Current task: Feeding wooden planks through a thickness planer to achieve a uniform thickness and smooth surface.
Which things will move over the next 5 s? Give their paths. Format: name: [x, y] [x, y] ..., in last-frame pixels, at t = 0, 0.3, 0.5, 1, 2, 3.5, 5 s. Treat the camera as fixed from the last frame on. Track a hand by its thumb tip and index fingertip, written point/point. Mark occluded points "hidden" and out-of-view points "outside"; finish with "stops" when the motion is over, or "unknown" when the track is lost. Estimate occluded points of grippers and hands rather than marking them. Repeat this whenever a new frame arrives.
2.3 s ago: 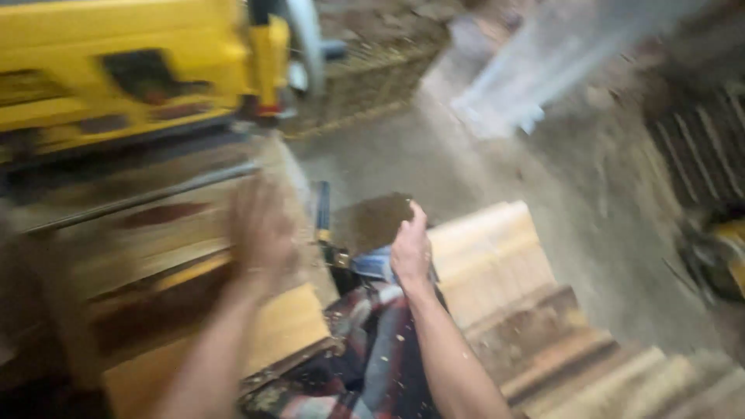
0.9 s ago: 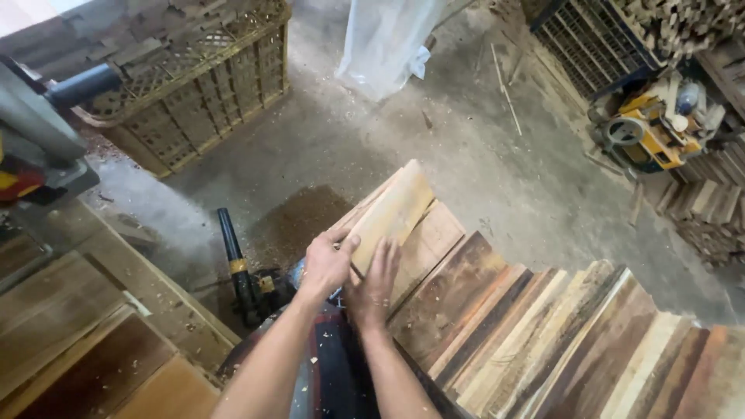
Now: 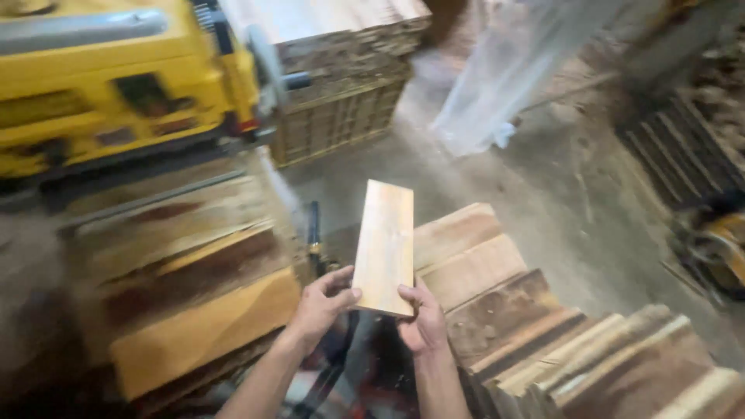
pale yellow wooden plank: [385, 248] [257, 306] [211, 333] [157, 306] [188, 297] [183, 210] [178, 222]
left hand: [359, 292]/[354, 269] [189, 288]/[190, 273] [154, 317]/[140, 307] [144, 301]/[99, 285] [193, 296]/[182, 298] [205, 275]/[184, 256] [223, 300]/[183, 256]
right hand: [399, 290]/[394, 265] [325, 322]/[306, 285] [287, 323]/[269, 295] [257, 315]/[260, 287] [277, 286]/[272, 297] [222, 251]/[229, 248] [239, 288]/[246, 261]

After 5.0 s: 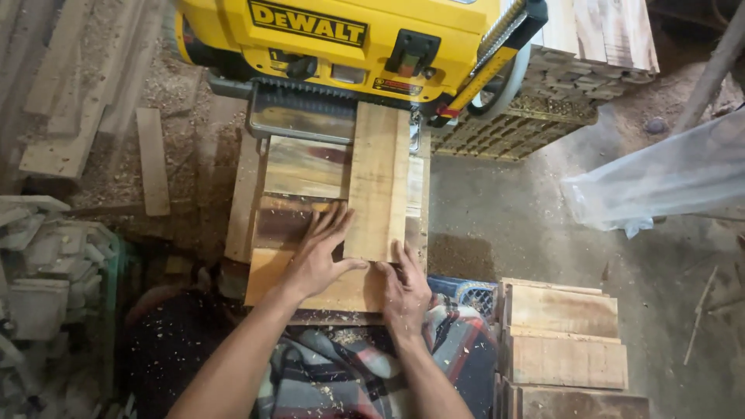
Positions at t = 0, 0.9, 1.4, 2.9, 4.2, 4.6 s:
pale yellow wooden plank: [378, 183] [386, 164] [391, 163] [403, 155] [404, 149] [400, 143]
left hand: [367, 267]/[354, 210] [373, 237]/[354, 189] [375, 236]/[353, 199] [398, 228]/[354, 173] [380, 226]/[362, 188] [374, 225]/[356, 187]
right hand: [384, 264]/[401, 243] [386, 238]/[420, 211] [390, 240]/[413, 216] [408, 227]/[423, 207] [530, 52]/[511, 75] [484, 122]/[486, 115]

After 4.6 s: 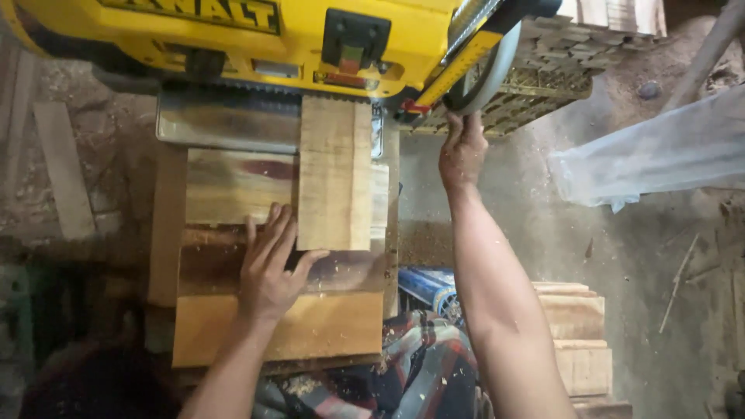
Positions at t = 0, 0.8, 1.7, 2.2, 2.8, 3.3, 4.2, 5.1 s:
pale yellow wooden plank: [334, 172] [333, 167] [330, 121] [330, 121] [330, 121] hidden hidden hidden
left hand: [323, 255]/[292, 217] [357, 252]/[342, 179] [323, 175]/[280, 135] [326, 216]/[280, 170] [327, 214]/[280, 166] [327, 212]/[283, 166] [327, 211]/[283, 166] [315, 202]/[284, 166]
right hand: [454, 117]/[457, 107] [490, 62]/[497, 42] [371, 181]/[393, 153] [336, 208]/[365, 177] stops

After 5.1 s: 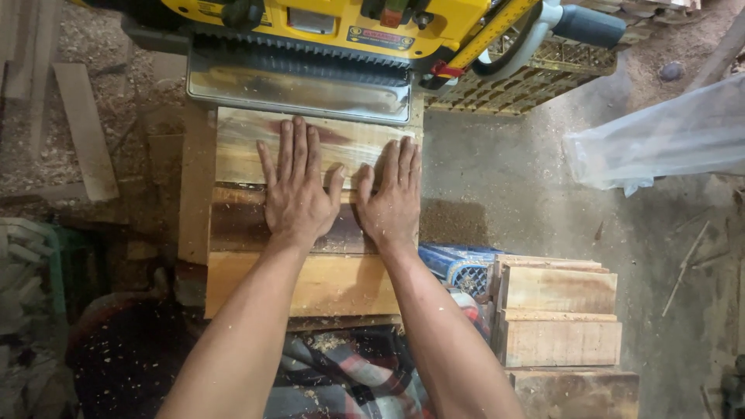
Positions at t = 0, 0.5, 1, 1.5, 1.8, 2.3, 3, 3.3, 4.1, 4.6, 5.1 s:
left hand: [346, 166]/[315, 129] [352, 170]/[315, 128] [356, 170]/[315, 127] [353, 170]/[314, 128] [353, 171]/[309, 124] [353, 170]/[311, 121] [294, 166]/[276, 125] [231, 165]/[203, 110] [300, 216]/[270, 180] [278, 196]/[243, 160] [325, 249]/[283, 202]
right hand: [365, 170]/[394, 143] [366, 170]/[394, 144] [365, 169]/[394, 142] [365, 170]/[395, 139] [365, 170]/[395, 140] [366, 171]/[393, 136] [340, 157]/[387, 136] [280, 192]/[298, 144] [211, 122]/[221, 75] [367, 205]/[385, 196] [349, 250]/[357, 216]

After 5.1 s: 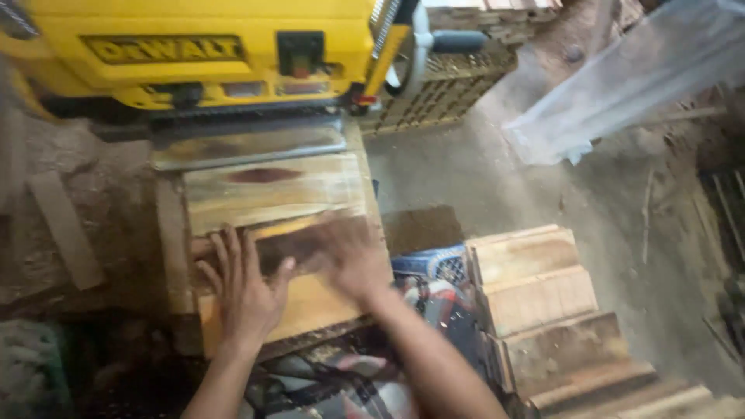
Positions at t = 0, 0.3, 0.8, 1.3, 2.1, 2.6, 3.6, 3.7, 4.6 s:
brown-streaked light wooden plank: [526, 257] [526, 257] [526, 257] [543, 262] [516, 241] [327, 210] [315, 187] [316, 187] [311, 177]
left hand: [293, 262]/[248, 232] [374, 226]/[338, 192] [453, 249]/[463, 211] [511, 282]/[510, 266] [510, 267]/[486, 246] [333, 275]/[309, 256] [362, 183]/[337, 144] [362, 184]/[335, 147] [355, 187]/[333, 147]
right hand: [319, 263]/[319, 232] [384, 237]/[396, 220] [470, 264]/[484, 245] [504, 285]/[522, 278] [529, 278]/[531, 264] [354, 272]/[364, 242] [412, 86]/[413, 74] [418, 79]/[412, 80] [426, 17]/[417, 10]

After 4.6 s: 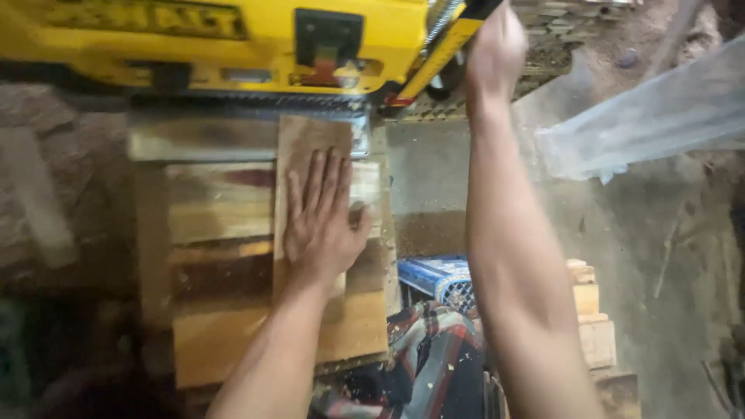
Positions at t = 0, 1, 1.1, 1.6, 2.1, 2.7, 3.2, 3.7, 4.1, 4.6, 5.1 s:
brown-streaked light wooden plank: [313, 206] [293, 276] [291, 243] [285, 175] [276, 137] [276, 137] [276, 137] hidden hidden hidden hidden
left hand: [366, 207]/[347, 157] [319, 310]/[296, 259] [316, 274]/[296, 227] [309, 196]/[282, 150] [300, 191]/[263, 158] [308, 219]/[277, 186] [304, 220]/[278, 182] stops
right hand: [495, 3]/outside [322, 303]/[342, 262] [319, 273]/[338, 235] [319, 195]/[336, 156] [315, 189]/[356, 146] [321, 211]/[337, 182] stops

